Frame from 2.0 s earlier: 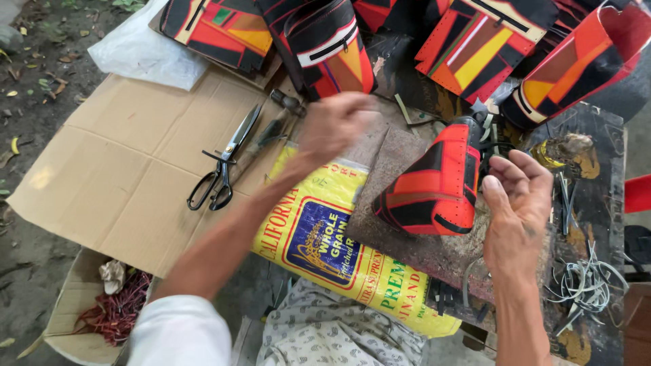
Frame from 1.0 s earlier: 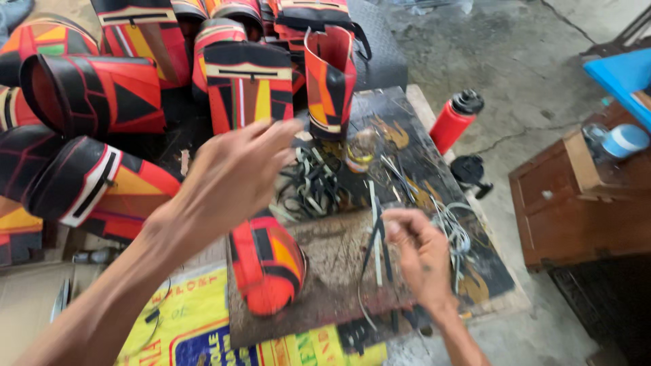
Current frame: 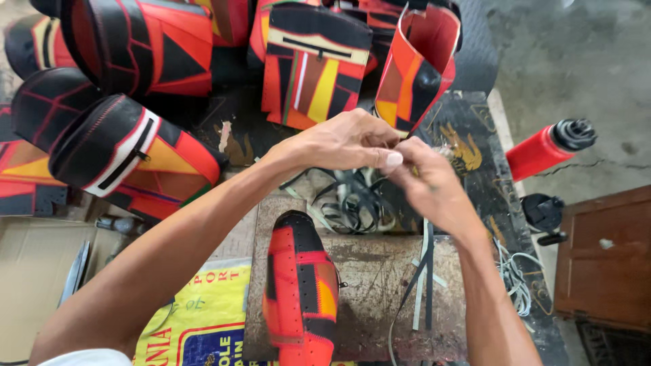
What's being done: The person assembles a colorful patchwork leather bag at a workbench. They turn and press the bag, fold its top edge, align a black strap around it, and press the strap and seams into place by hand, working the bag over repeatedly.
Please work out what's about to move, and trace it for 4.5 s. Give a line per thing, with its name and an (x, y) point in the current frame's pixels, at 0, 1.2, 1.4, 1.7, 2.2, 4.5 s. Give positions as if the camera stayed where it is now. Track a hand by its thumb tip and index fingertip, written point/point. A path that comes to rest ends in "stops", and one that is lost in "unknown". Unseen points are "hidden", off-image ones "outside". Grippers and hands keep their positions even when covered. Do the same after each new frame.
long black leather strap: hidden hidden (289, 25) (318, 45) (255, 122) (232, 6)
tangled bunch of black and grey strips: (351, 201) (360, 169) (365, 187) (335, 226) stops
right hand: (391, 166)/(390, 165) (360, 178)/(362, 188) (371, 180)/(386, 152) (357, 130)/(358, 96) (440, 75)/(431, 79) (225, 63)/(231, 4)

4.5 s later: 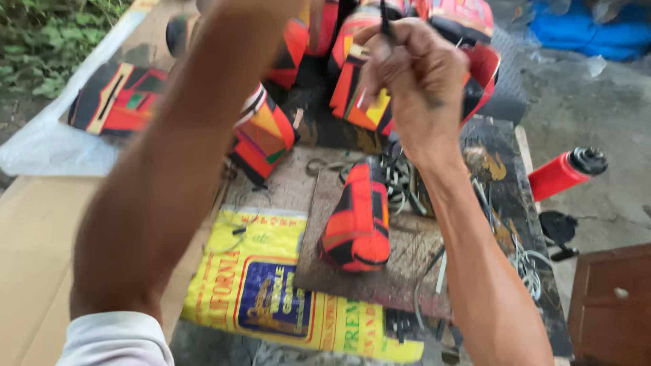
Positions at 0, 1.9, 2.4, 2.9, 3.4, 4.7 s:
red and black patchwork leather bag: (358, 219) (358, 219) (331, 195) (356, 227) (356, 244) (350, 252)
long black leather strap: (386, 22) (311, 252) (290, 229) (286, 261) (285, 269) (290, 303)

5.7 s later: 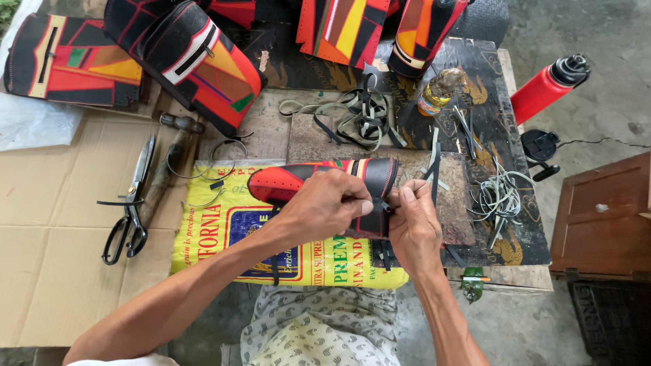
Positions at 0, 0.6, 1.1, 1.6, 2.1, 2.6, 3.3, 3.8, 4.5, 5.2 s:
red and black patchwork leather bag: (328, 188) (325, 191) (325, 192) (326, 193) (327, 194) (342, 196) (347, 198) (349, 202) (341, 201) (348, 203)
long black leather strap: (276, 258) (276, 259) (276, 265) (276, 266) (276, 267) (347, 207) (350, 208) (354, 210) (299, 201) (312, 206)
left hand: (368, 206)/(364, 206) (367, 206)/(362, 211) (369, 210)/(366, 211) (371, 210)/(367, 212) (372, 209)/(368, 210) (334, 204)/(331, 205) (337, 208)/(334, 204) (341, 207)/(342, 205) (281, 201)/(273, 197) (293, 203)/(284, 206)
right hand: (410, 192)/(406, 192) (401, 211)/(397, 174) (397, 218)/(394, 176) (394, 220)/(395, 176) (384, 210)/(393, 178) (385, 205)/(393, 174) (386, 206)/(388, 193) (375, 208)/(385, 186) (370, 209)/(387, 186) (376, 212)/(397, 185)

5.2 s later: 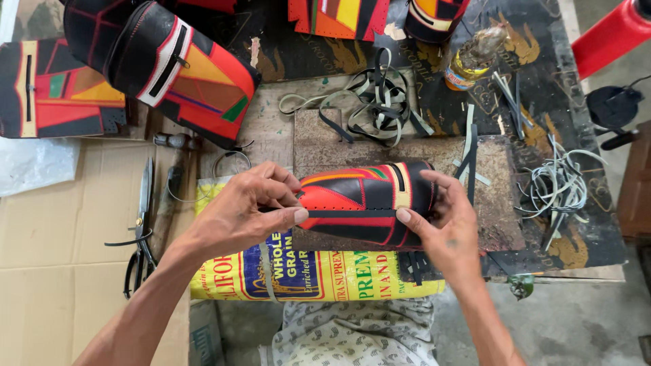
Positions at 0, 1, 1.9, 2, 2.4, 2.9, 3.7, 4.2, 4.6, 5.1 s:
red and black patchwork leather bag: (366, 203) (363, 197) (370, 200) (371, 199) (373, 198) (376, 197) (375, 194) (372, 196) (324, 197) (367, 209)
long black leather strap: (325, 213) (321, 210) (318, 206) (321, 204) (315, 204) (319, 204) (341, 198) (339, 193) (363, 215) (400, 247)
left hand: (302, 216)/(294, 218) (306, 212)/(298, 211) (307, 208)/(298, 205) (308, 207)/(302, 204) (290, 208)/(284, 212) (291, 208)/(293, 209) (314, 195)/(320, 196) (318, 190)/(328, 185) (381, 200)/(369, 200) (380, 252)/(364, 247)
right hand: (400, 211)/(424, 176) (378, 236)/(385, 199) (330, 236)/(329, 196) (332, 232)/(331, 194) (342, 227)/(340, 193) (348, 227)/(346, 193) (369, 235)/(390, 180) (339, 212)/(331, 169) (377, 223)/(386, 167) (402, 269)/(408, 215)

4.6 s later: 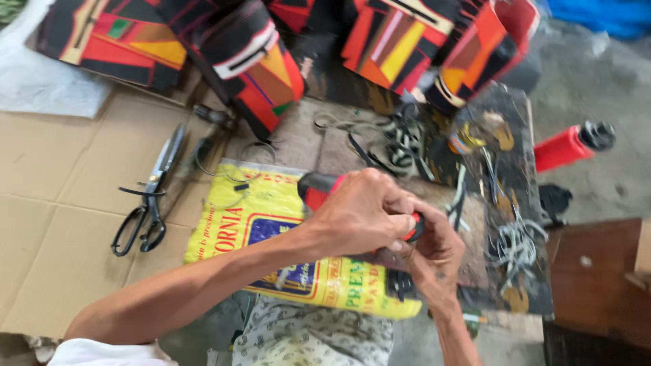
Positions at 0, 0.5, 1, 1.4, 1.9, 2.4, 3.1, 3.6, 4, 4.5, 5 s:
red and black patchwork leather bag: (351, 206) (381, 227) (383, 238) (384, 246) (384, 252) (373, 248) (364, 252) (363, 252) (363, 250) (368, 248) (372, 246)
long black leather strap: (377, 231) (406, 263) (402, 277) (397, 270) (398, 278) (388, 265) (366, 266) (364, 263) (365, 259) (362, 255) (343, 252)
left hand: (407, 218)/(394, 217) (395, 262)/(379, 255) (380, 269)/(363, 258) (377, 256)/(363, 252) (378, 264)/(365, 260) (379, 263)/(363, 262) (338, 259)/(323, 249) (335, 256)/(318, 246) (339, 252)/(323, 241) (340, 249)/(325, 239) (333, 255)/(321, 245)
right hand: (387, 240)/(405, 196) (397, 285)/(414, 240) (391, 299)/(409, 254) (391, 298)/(409, 251) (395, 306)/(412, 258) (394, 291)/(394, 264) (399, 297)/(399, 273) (396, 298)/(395, 270) (397, 297)/(393, 266) (393, 294)/(386, 258) (367, 288)/(356, 246)

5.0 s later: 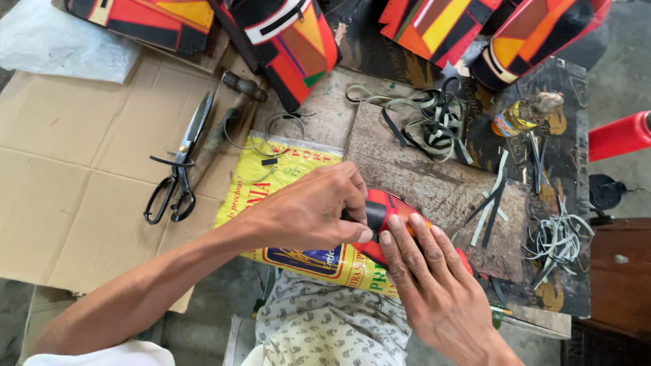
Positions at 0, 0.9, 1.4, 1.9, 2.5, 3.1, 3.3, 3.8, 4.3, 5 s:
red and black patchwork leather bag: (405, 230) (403, 231) (405, 232) (430, 230) (427, 231) (439, 228) (396, 194) (369, 195) (391, 206) (395, 210)
long black leather strap: (374, 234) (362, 226) (360, 222) (377, 220) (376, 217) (439, 236) (434, 235) (421, 234) stops
left hand: (364, 236)/(351, 225) (339, 221)/(338, 215) (343, 214)/(336, 214) (365, 212)/(364, 209) (353, 205)/(360, 206) (395, 202)/(397, 208) (464, 205)/(456, 208) (438, 224)/(430, 227) (399, 223)/(384, 223) (397, 220)/(391, 219)
right hand: (396, 273)/(388, 229) (404, 270)/(391, 230) (399, 271)/(394, 228) (393, 264)/(401, 216) (399, 252)/(406, 209) (495, 260)/(507, 217) (482, 230)/(472, 206) (427, 257)/(455, 205) (422, 251)/(437, 210) (435, 262)/(448, 219)

